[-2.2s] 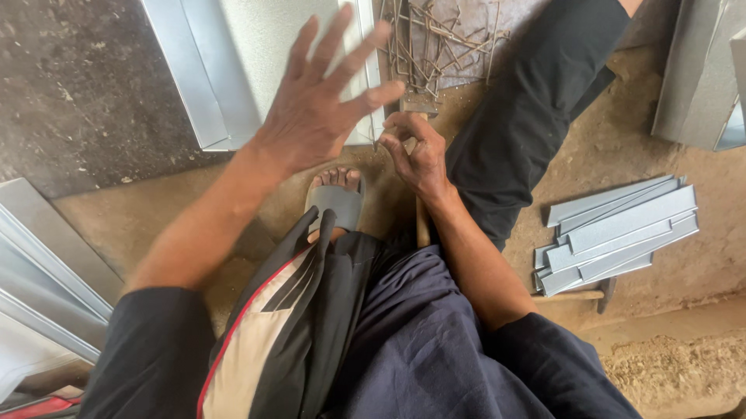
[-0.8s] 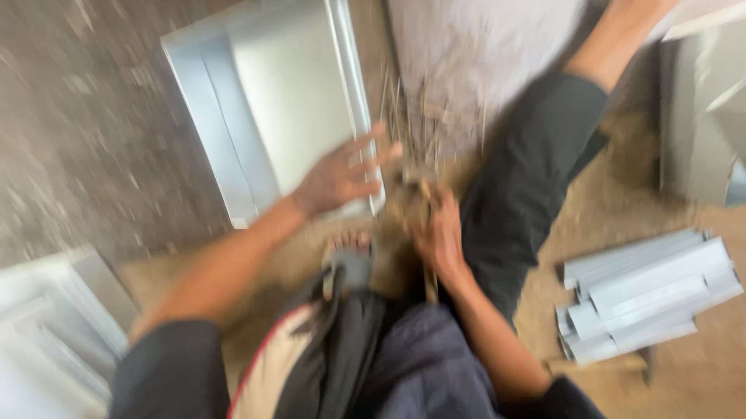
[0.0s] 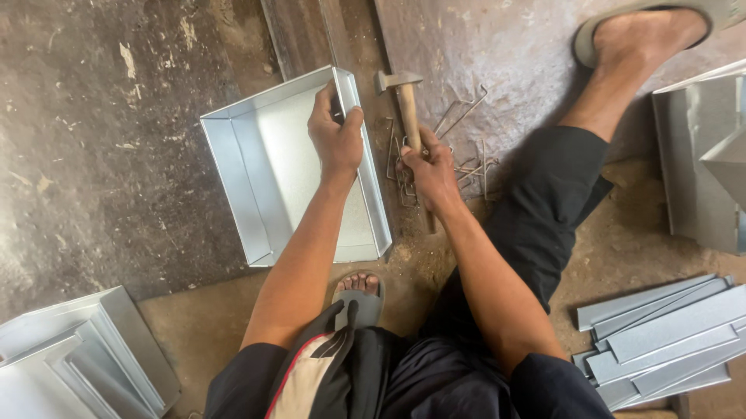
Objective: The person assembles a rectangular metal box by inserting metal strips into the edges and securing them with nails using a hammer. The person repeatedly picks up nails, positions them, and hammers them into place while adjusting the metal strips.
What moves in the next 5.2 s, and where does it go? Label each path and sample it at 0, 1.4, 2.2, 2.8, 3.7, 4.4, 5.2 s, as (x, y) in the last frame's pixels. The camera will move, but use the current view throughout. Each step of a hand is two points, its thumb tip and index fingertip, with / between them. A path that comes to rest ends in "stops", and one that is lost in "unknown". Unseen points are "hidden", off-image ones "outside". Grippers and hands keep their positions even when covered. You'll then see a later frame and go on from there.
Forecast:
square galvanized metal box: (297, 172) (292, 173) (295, 171) (294, 171) (304, 183) stops
wooden-handled hammer: (414, 140) (426, 110) (435, 331) (435, 331) (435, 331) (442, 195) (485, 181)
dark flat iron block with handle: hidden hidden (264, 346) (279, 330) (318, 154) (316, 142) (312, 148)
left hand: (355, 111)/(342, 79) (356, 110)/(342, 74) (280, 321)/(272, 316) (275, 332)/(274, 325) (356, 139)/(336, 91) (352, 128)/(364, 75) (348, 118)/(353, 80)
right hand: (404, 150)/(409, 126) (442, 128)/(430, 91) (372, 217)/(391, 179) (368, 229)/(386, 182) (383, 243)/(396, 198) (451, 220)/(452, 211) (479, 209)/(463, 235)

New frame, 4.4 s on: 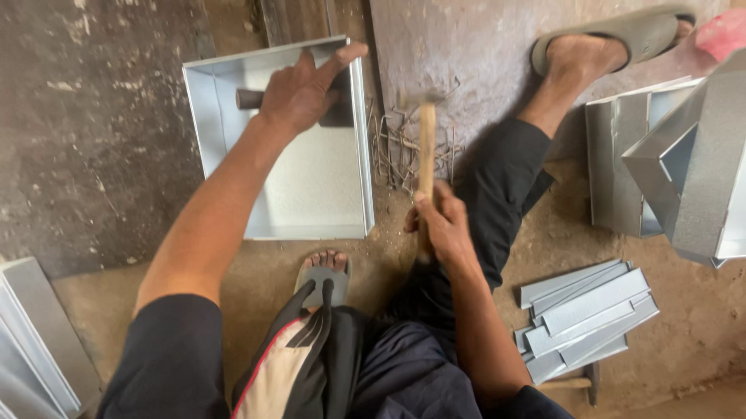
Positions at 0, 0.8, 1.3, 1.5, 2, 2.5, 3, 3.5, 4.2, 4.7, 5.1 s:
square galvanized metal box: (288, 145) (286, 149) (289, 162) (289, 164) (287, 166) (284, 167) (282, 164) (671, 219) outside hidden hidden
wooden-handled hammer: (427, 163) (458, 160) (419, 253) (419, 254) (447, 240) (403, 262) stops
dark flat iron block with handle: (305, 101) (302, 106) (324, 215) (324, 213) (325, 212) (277, 232) (234, 316) hidden hidden hidden (229, 318)
left hand: (335, 100)/(355, 46) (331, 89)/(345, 49) (349, 202)/(370, 158) (350, 200)/(362, 169) (348, 198)/(356, 168) (283, 221)/(282, 193) (231, 314)/(224, 306) (321, 247)/(326, 234) (348, 253)/(350, 238) (182, 233)/(175, 230) outside
right hand: (426, 195)/(425, 188) (446, 190)/(431, 214) (425, 273)/(420, 302) (423, 272)/(421, 302) (439, 265)/(428, 288) (393, 267)/(414, 240) (347, 203)/(359, 179) (709, 294)/(700, 284) outside (469, 222)/(465, 224) (431, 213)/(431, 215)

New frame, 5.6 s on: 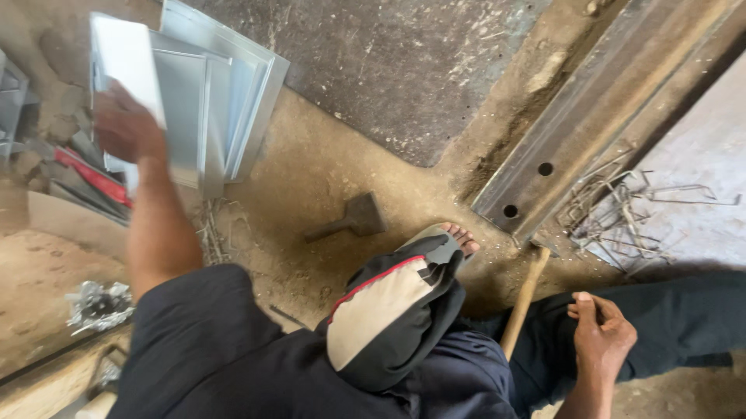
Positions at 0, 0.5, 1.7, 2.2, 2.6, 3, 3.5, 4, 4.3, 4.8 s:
galvanized sheet with two folded sides: (134, 99) hidden (558, 132) (564, 138) (564, 138) (564, 138) (564, 138) (564, 138) (558, 135) (552, 148)
thin bent wire pin: hidden hidden (716, 228) (588, 324) (551, 288) (562, 292) (594, 312) (604, 294) (670, 239) (744, 137)
right hand: (585, 295)/(581, 295) (581, 291)/(579, 293) outside/(741, 229) (579, 306)/(572, 297) (520, 317)/(557, 305) (558, 331)/(575, 343) (636, 374)/(618, 356) (645, 326)/(624, 321) (706, 279)/(692, 269) outside

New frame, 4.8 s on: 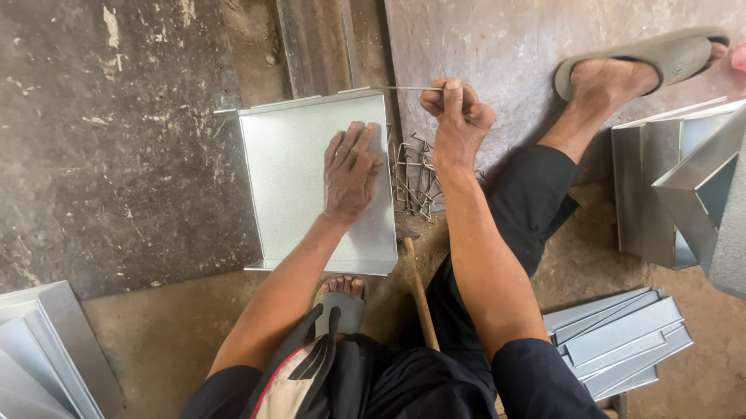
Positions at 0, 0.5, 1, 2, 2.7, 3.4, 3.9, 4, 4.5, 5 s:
galvanized sheet with two folded sides: (317, 184) (317, 183) (318, 184) (310, 185) (300, 203) (319, 166) (323, 174) stops
thin bent wire pin: hidden hidden hidden hidden (431, 230) (416, 263) (395, 242) (395, 244) (394, 250) (387, 245)
left hand: (380, 160)/(373, 159) (381, 161)/(373, 160) (380, 160)/(372, 160) (378, 156)/(373, 148) (420, 255)/(429, 214) (365, 242)/(363, 238) stops
right hand: (454, 74)/(440, 80) (451, 77)/(435, 83) (443, 76)/(428, 81) (387, 100)/(394, 104) (436, 229)/(432, 227) (428, 261)/(425, 259) (404, 250)/(403, 240) (402, 252)/(402, 243) (404, 248)/(400, 247) (393, 236)/(390, 234)

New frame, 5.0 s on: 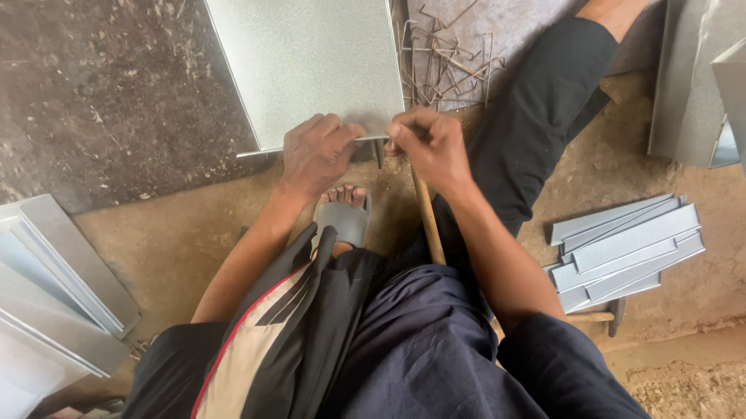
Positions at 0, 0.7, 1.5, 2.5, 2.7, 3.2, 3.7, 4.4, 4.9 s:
galvanized sheet with two folded sides: (309, 61) (306, 63) (326, 66) (290, 48) (290, 48) (306, 53) stops
narrow galvanized metal strip: (635, 239) (635, 239) (652, 240) (351, 22) (384, 21) (410, 33) (403, 33) (401, 32) (398, 27)
left hand: (359, 141)/(359, 135) (358, 151)/(358, 139) (379, 161)/(376, 156) outside/(393, 7) outside/(436, 17) outside outside outside outside
right hand: (394, 128)/(391, 127) (394, 127)/(394, 133) (595, 241)/(613, 265) (421, 182)/(481, 75) (418, 181)/(453, 74) (414, 135)/(436, 80) (406, 137)/(427, 82) (398, 135)/(425, 84) (390, 129)/(421, 74)

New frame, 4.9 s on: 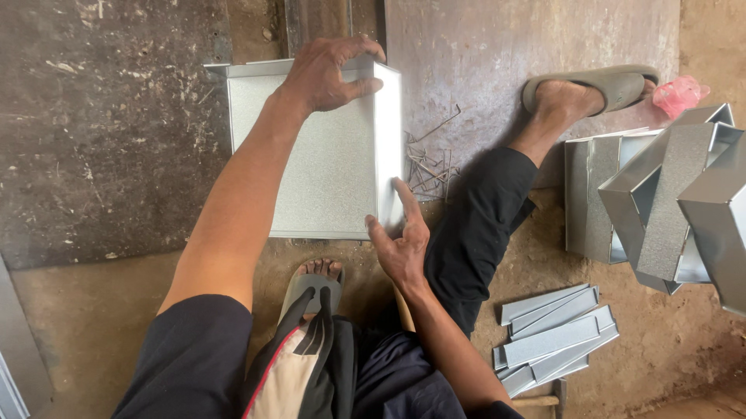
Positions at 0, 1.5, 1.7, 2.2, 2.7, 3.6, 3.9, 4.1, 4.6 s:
galvanized sheet with two folded sides: (308, 151) (290, 165) (289, 171) (292, 180) (293, 184) (287, 178) stops
narrow galvanized metal strip: (388, 147) (361, 169) (361, 173) (362, 180) (363, 186) (360, 192) (358, 189) stops
left hand: (383, 90)/(382, 55) (370, 225)/(338, 170) (376, 212)/(346, 167) (377, 207)/(348, 166) (377, 209)/(347, 167) (351, 204)/(367, 205) (357, 214)/(355, 217) (355, 216)/(352, 219) (363, 219)/(352, 219)
right hand: (372, 219)/(400, 180) (378, 224)/(371, 217) (368, 242)/(372, 234) (369, 244)/(373, 240) (369, 244)/(374, 242) (368, 240)/(379, 224) (365, 241)/(372, 221) (363, 242)/(369, 222) (362, 240)/(366, 226)

